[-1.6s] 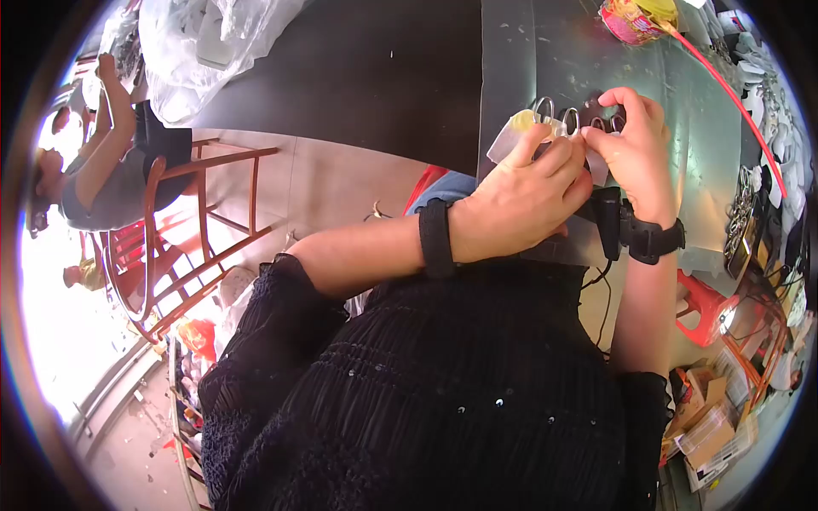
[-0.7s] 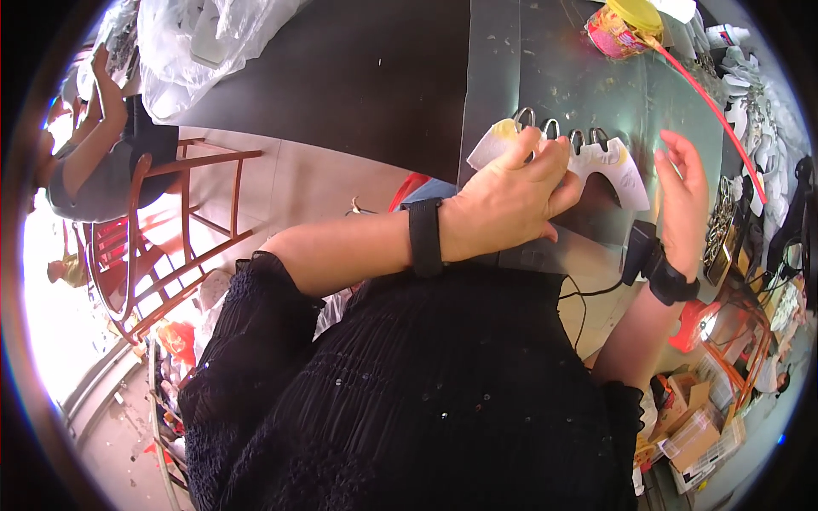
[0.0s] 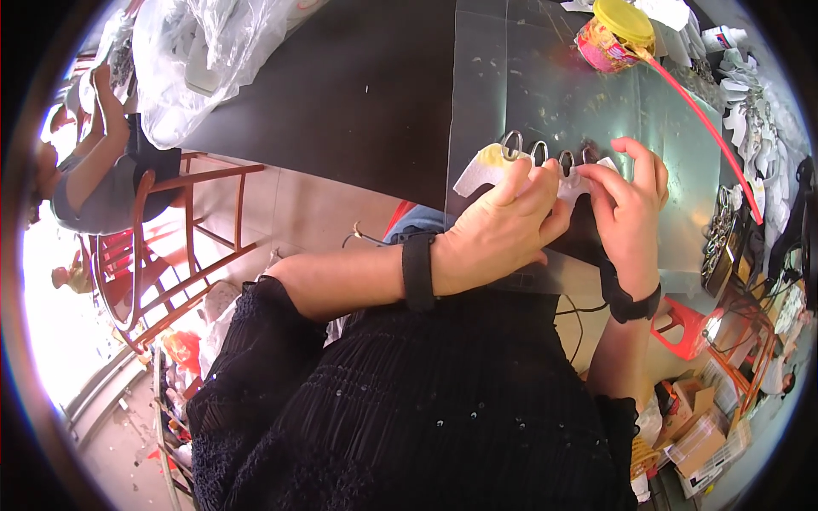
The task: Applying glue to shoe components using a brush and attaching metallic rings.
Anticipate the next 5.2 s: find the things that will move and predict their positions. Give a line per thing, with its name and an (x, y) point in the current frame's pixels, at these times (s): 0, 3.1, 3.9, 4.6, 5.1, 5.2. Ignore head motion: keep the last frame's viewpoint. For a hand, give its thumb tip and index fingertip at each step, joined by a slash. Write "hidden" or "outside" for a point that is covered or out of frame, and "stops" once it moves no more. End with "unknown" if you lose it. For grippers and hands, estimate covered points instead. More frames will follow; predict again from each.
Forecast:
red-handled glue brush: (711, 125) (711, 125) (725, 111) (730, 124) (738, 106) (740, 111)
right hand: (600, 182)/(591, 169) (788, 224)/(796, 217) (722, 84)/(707, 109) (747, 121)/(725, 116) (767, 115)/(744, 100) (768, 122)/(746, 105)

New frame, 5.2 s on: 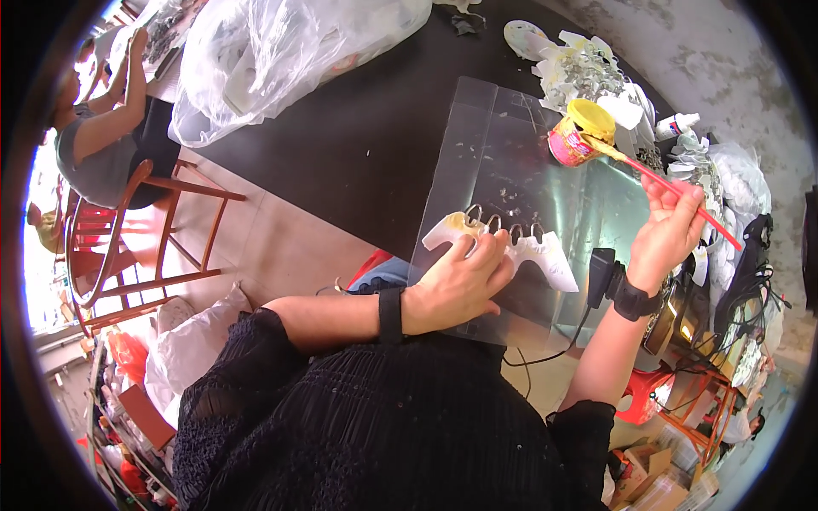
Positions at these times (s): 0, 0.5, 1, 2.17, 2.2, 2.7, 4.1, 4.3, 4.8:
red-handled glue brush: (665, 184) (660, 194) (681, 207) (687, 201) (686, 204) (678, 215) (703, 247) (703, 243) (701, 257)
pink glue can with yellow lid: (580, 134) (580, 141) (594, 160) (598, 156) (598, 157) (597, 158) (597, 156) (597, 160) (602, 164)
left hand: (487, 309)/(505, 256) (488, 303)/(505, 256) (487, 300)/(505, 255) (493, 313)/(510, 261) (497, 317)/(518, 264) (596, 210)/(578, 117) (578, 189)/(589, 115) (577, 195)/(591, 110) (572, 186)/(634, 145)
right hand: (696, 189)/(677, 179) (693, 196)/(675, 193) (675, 192)/(672, 195) (675, 183)/(673, 195) (676, 184)/(674, 196) (674, 193)/(668, 206) (724, 273)/(714, 269) (720, 270)/(709, 263) (714, 271)/(710, 267)

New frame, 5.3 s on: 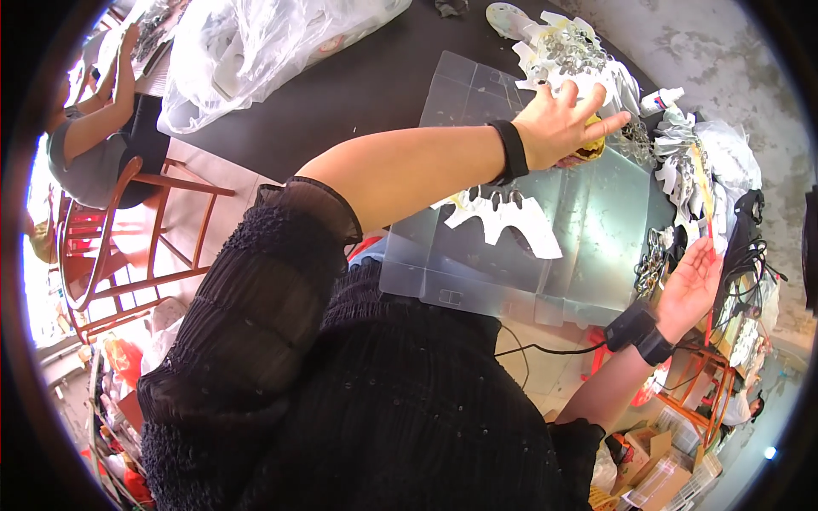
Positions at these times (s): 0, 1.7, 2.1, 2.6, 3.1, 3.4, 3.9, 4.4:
red-handled glue brush: (709, 235) (582, 200) (557, 188) (563, 184) (563, 186) (560, 189) (599, 187) (556, 198)
pink glue can with yellow lid: (588, 141) (560, 137) stops
left hand: (559, 156)/(627, 121) (462, 286)/(480, 242) (467, 287)/(485, 241) unknown
right hand: (718, 261)/(714, 250) (612, 191)/(599, 191) (580, 172)/(568, 177) (581, 170)/(571, 173) (575, 170)/(567, 175) (568, 177)/(560, 180) (642, 186)/(624, 179) (560, 189)/(553, 189)

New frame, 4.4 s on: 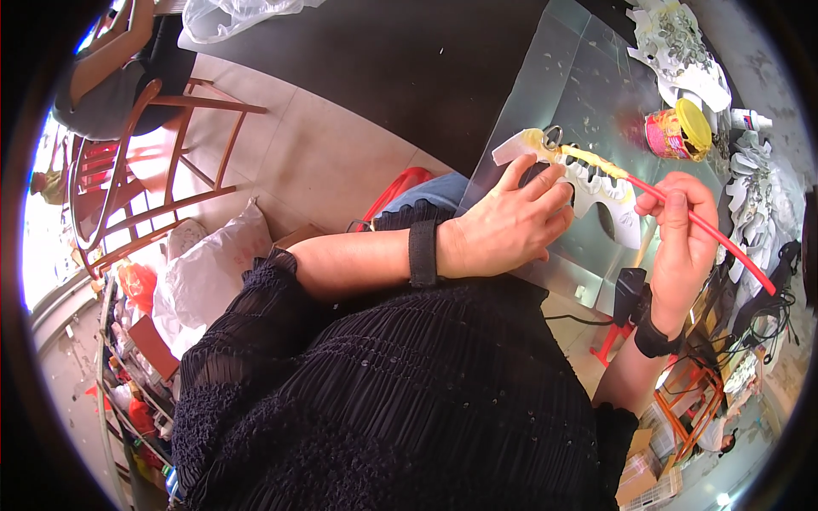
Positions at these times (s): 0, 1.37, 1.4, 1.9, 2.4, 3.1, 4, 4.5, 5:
red-handled glue brush: (667, 199) (676, 200) (678, 202) (670, 201) (685, 212) (669, 210) (656, 228) (645, 237) (652, 227)
right hand: (674, 193)/(666, 188) (694, 196)/(680, 190) (698, 198)/(684, 193) (680, 192)/(669, 195) (700, 207)/(686, 204) (671, 207)/(667, 195) (659, 225)/(657, 214) (642, 238)/(640, 223) (653, 227)/(652, 218)

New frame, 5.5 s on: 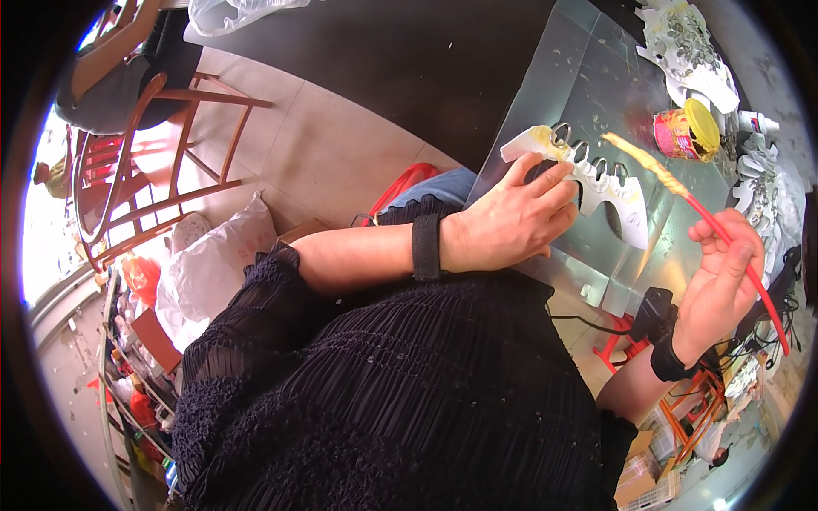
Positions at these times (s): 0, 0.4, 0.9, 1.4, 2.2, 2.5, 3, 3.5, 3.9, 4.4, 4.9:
red-handled glue brush: (709, 220) (748, 254) (758, 248) (751, 200) (739, 232) stops
white shoe piece with metal rings: (585, 176) (583, 175) (601, 188) (585, 178) (589, 180) (585, 177) (587, 179) (580, 179) (581, 180) (576, 161) (566, 170)
left hand: (538, 253)/(571, 211) (541, 256)/(579, 212) (536, 234)/(592, 180) (531, 168)/(542, 115) (559, 141)/(582, 124) (559, 118)/(564, 102) (578, 141)/(573, 114) (578, 140)/(576, 121) (583, 144)/(579, 122) (588, 131)/(588, 124) (568, 150)/(606, 116)
right hand: (743, 246)/(724, 221) (775, 305)/(765, 271) (774, 256)/(762, 240) (750, 183)/(737, 175) (602, 147)/(597, 132) (601, 138)/(597, 131) (600, 138)/(598, 133) (596, 146)/(597, 134) (590, 155)/(598, 151) (596, 155)/(597, 148) (584, 151)/(588, 143)

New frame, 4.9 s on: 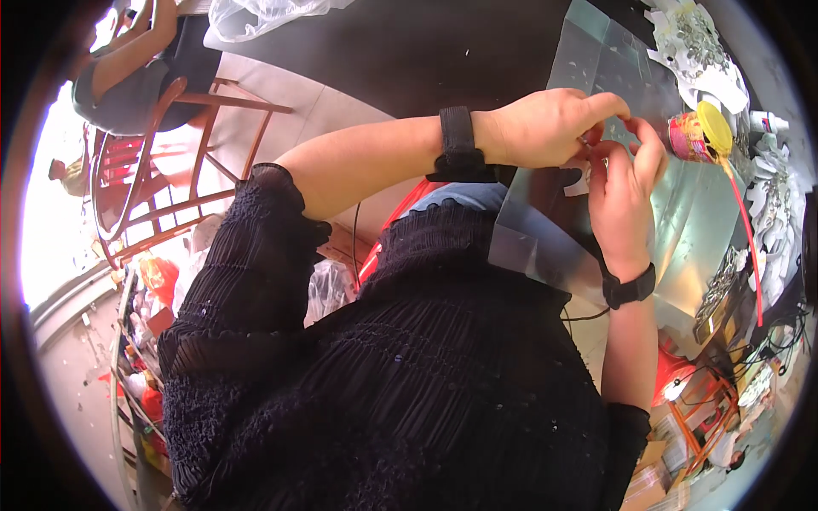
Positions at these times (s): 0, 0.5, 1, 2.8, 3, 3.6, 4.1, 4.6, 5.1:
white shoe piece with metal rings: (583, 175) (579, 183) (574, 181) (571, 186) (569, 186) (573, 181) (571, 180) (576, 177) (566, 176)
left hand: (585, 155)/(620, 122) (573, 157)/(593, 145) (568, 155)/(597, 143) (571, 170)/(583, 163) (569, 169)/(583, 164) (570, 167)/(574, 158) (571, 156)/(576, 154) (572, 164)/(586, 161) (573, 165)/(583, 163)
right hand: (600, 156)/(603, 148) (593, 168)/(596, 154) (589, 166)/(592, 156) (587, 177)/(592, 173) (585, 177)/(591, 172) (590, 174)/(597, 159) (592, 161)/(595, 154) (584, 180)/(591, 176) unknown

